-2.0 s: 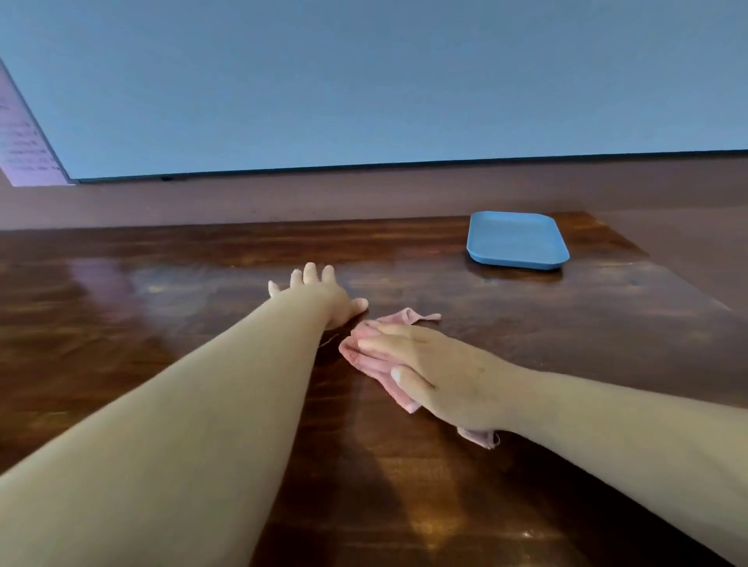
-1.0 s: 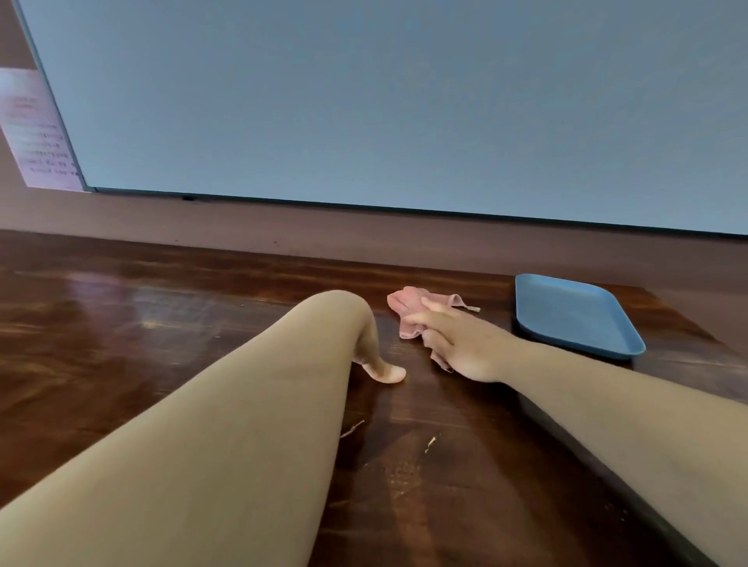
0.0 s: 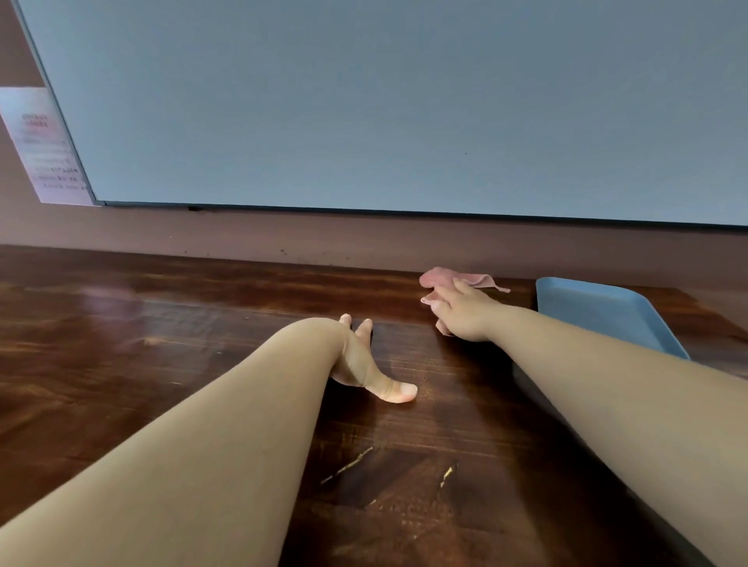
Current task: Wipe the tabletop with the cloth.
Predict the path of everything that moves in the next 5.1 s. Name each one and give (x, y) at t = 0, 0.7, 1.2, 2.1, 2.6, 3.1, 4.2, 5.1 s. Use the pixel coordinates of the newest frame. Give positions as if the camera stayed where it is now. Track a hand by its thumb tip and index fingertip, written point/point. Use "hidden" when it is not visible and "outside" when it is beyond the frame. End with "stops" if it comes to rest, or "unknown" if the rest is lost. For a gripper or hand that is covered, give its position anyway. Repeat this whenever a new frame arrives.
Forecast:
pink cloth: (446, 286) (423, 307) (451, 303) (403, 317) (403, 317) (465, 292) (557, 290) (573, 282)
blue plastic tray: (608, 317) (608, 317) (608, 317) (397, 267) (299, 289) (296, 284) stops
left hand: (412, 398)/(365, 320) (417, 398)/(367, 320) (416, 400)/(367, 320) (414, 397)/(369, 317) (414, 389)/(388, 323) (418, 396)/(366, 320) (550, 397)/(470, 312) (560, 404)/(474, 326)
right hand: (440, 307)/(437, 283) (429, 323)/(410, 303) (447, 337)/(428, 308) (406, 286)/(413, 281) (350, 313)/(337, 297) (471, 309)/(462, 294) (534, 307)/(507, 283) (556, 332)/(539, 287)

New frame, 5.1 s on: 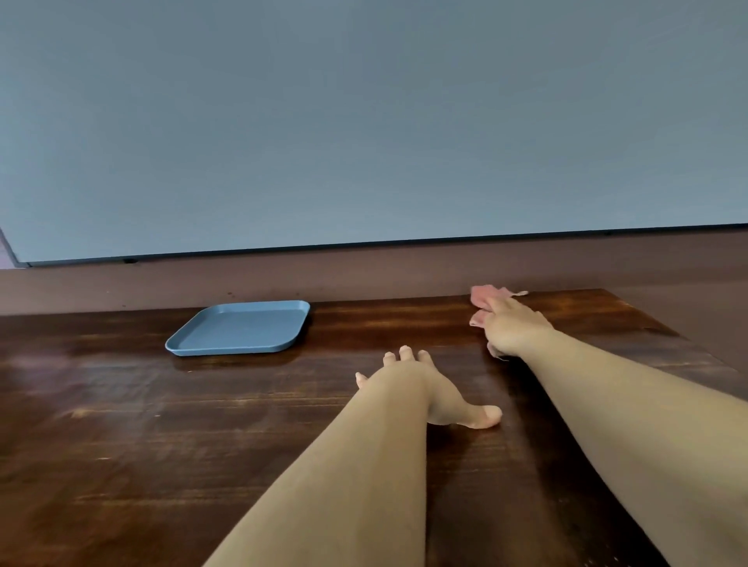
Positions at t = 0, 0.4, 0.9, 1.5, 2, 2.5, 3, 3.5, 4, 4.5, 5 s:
pink cloth: (490, 304) (540, 304) (538, 310) (619, 309) (635, 320) (637, 324) (666, 349) (651, 336) (608, 337) (575, 350) (565, 333)
right hand: (500, 345)/(480, 302) (531, 335)/(528, 302) (527, 317)/(514, 306) (594, 332)/(592, 301) (632, 348)/(615, 307) (619, 347)/(598, 312) (658, 366)/(617, 339) (635, 344)/(600, 321) (579, 351)/(548, 328) (552, 355)/(519, 336) (541, 344)/(515, 318)

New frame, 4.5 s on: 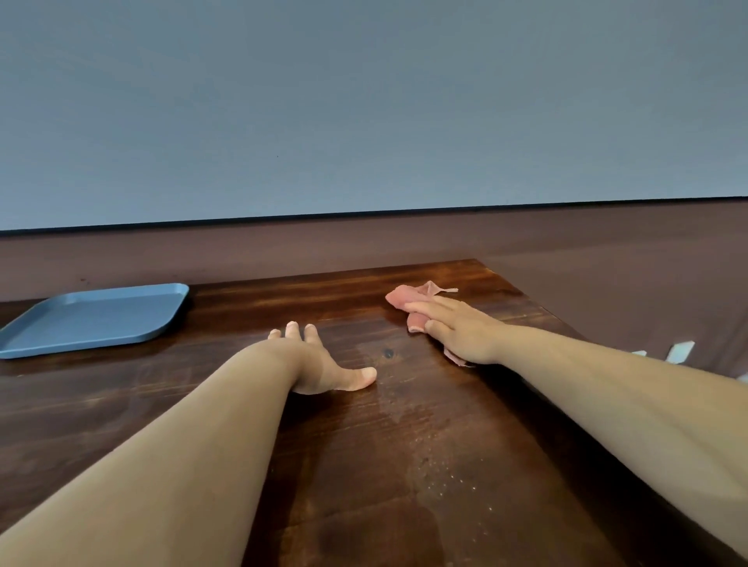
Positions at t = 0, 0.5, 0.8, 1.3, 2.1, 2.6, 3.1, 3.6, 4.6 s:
pink cloth: (418, 307) (412, 297) (395, 302) (368, 304) (350, 320) (369, 321) (403, 304) (410, 315) (463, 304)
right hand: (426, 318)/(400, 304) (418, 309)/(398, 288) (401, 317)/(374, 298) (374, 334)/(349, 298) (362, 346)/(331, 324) (385, 337)/(350, 317) (413, 318)/(385, 294) (420, 337)/(391, 313) (473, 321)/(447, 296)

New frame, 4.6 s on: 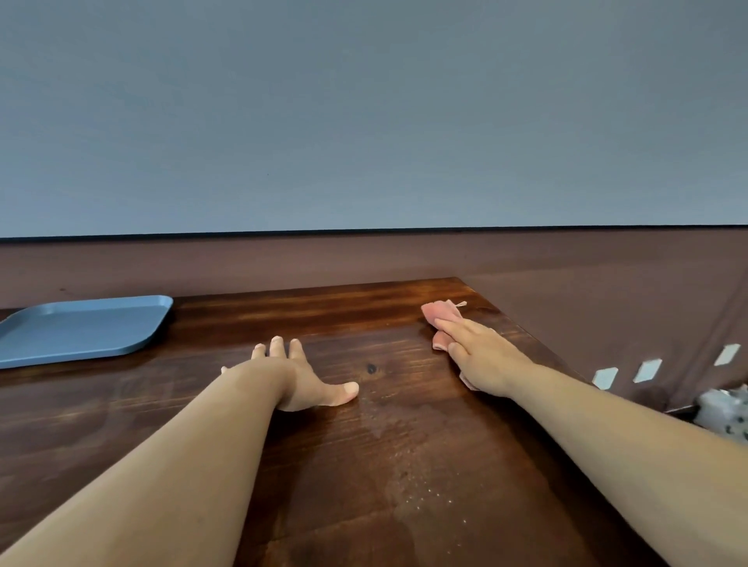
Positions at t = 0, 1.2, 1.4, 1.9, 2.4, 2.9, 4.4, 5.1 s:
pink cloth: (444, 321) (508, 328) (519, 351) (509, 364) (482, 386) (454, 371) (378, 419) (385, 450)
left hand: (363, 385)/(294, 340) (357, 379)/(297, 344) (352, 381)/(324, 337) (356, 441)/(281, 379) (347, 432)/(289, 391) (350, 433)/(287, 391) (353, 418)/(288, 390) (334, 415)/(291, 385)
right hand: (453, 338)/(428, 313) (512, 342)/(488, 316) (525, 369)/(496, 345) (521, 375)/(502, 364) (478, 391)/(447, 370) (448, 371)/(422, 350) (368, 420)/(327, 399) (370, 463)/(328, 433)

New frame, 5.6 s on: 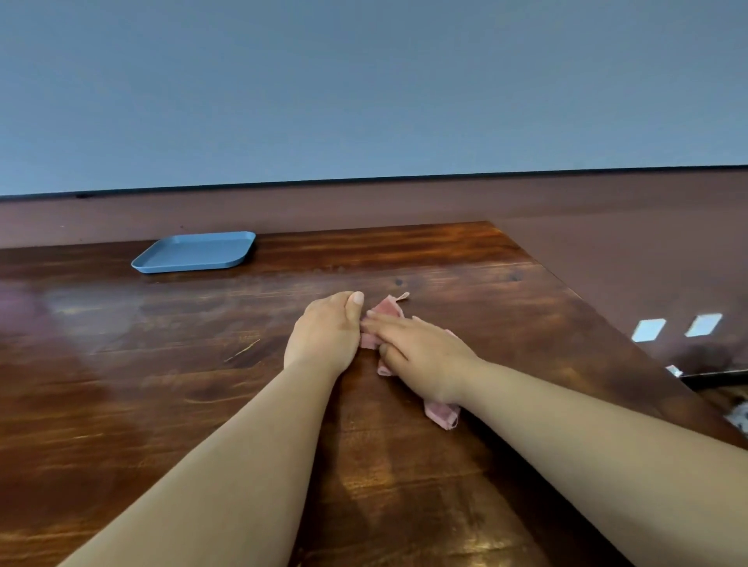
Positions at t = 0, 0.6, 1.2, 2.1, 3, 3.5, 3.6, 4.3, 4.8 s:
pink cloth: (392, 339) (413, 331) (473, 327) (509, 326) (537, 340) (571, 344) (577, 329) (577, 335) (570, 313)
left hand: (353, 291)/(355, 321) (360, 294)/(355, 293) (425, 310)/(407, 300) (439, 320)/(423, 299) stops
right hand: (387, 339)/(350, 322) (399, 331)/(375, 308) (467, 332)/(437, 307) (503, 324)/(476, 308) (528, 341)/(501, 322) (555, 342)/(543, 317) (571, 327)/(563, 305) (568, 310)/(581, 306) (569, 295)/(567, 288)

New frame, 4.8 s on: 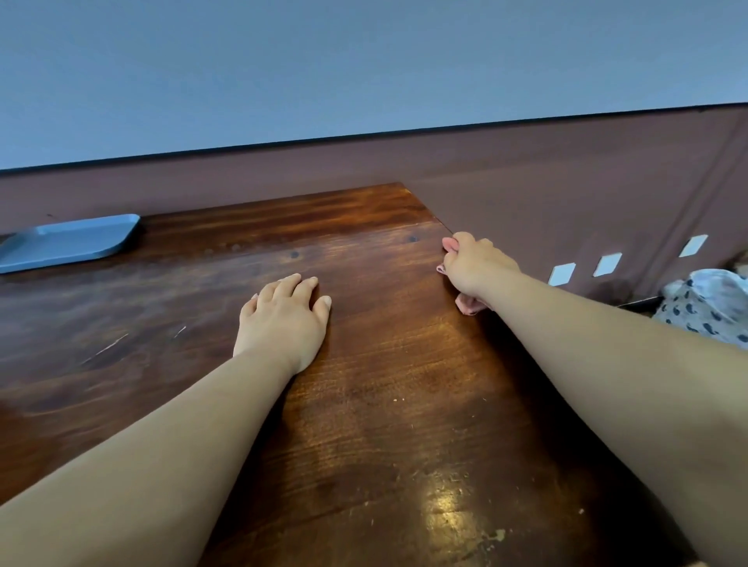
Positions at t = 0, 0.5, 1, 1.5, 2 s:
pink cloth: (460, 268) (472, 275) (495, 303) (493, 315) (491, 320)
right hand: (456, 251)/(458, 244) (475, 254)/(468, 251) (492, 281)/(495, 277) (486, 291)/(471, 275) (486, 297)/(463, 280)

